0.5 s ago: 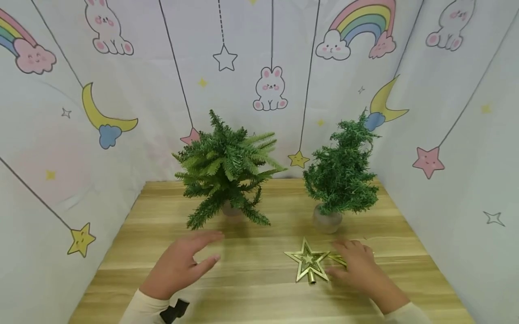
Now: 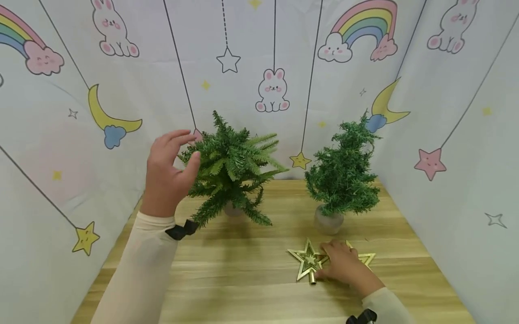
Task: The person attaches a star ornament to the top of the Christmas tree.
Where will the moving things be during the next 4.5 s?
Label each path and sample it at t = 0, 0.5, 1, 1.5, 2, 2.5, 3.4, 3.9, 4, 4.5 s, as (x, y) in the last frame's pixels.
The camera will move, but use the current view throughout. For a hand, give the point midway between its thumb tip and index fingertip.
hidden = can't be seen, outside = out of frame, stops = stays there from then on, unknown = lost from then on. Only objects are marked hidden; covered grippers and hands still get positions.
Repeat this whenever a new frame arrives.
gold star tree topper: (310, 261) (311, 259) (308, 257) (304, 217) (273, 102) (244, 90) (236, 99) (213, 96) stops
left hand: (196, 145) (217, 134) (220, 140) (224, 140) (225, 142) (231, 147) (235, 151) (230, 148) (227, 147) (216, 140)
right hand: (310, 258) (314, 267) (309, 257) (312, 220) (287, 113) (259, 95) (255, 97) (265, 95) (276, 104) (388, 186)

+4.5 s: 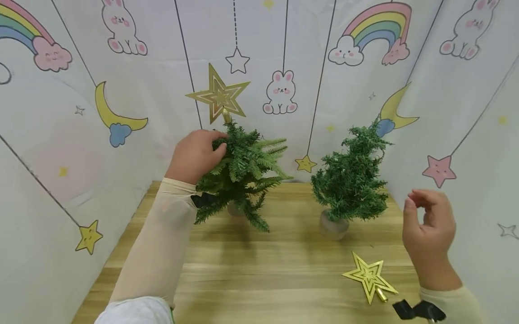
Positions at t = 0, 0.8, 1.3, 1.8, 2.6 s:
gold star tree topper: (368, 275) (367, 275) (368, 274) (461, 167) (393, 88)
left hand: (223, 141) (345, 145) (350, 150) (349, 153) (348, 154)
right hand: (401, 193) (368, 270) (370, 275) (459, 177) (383, 95)

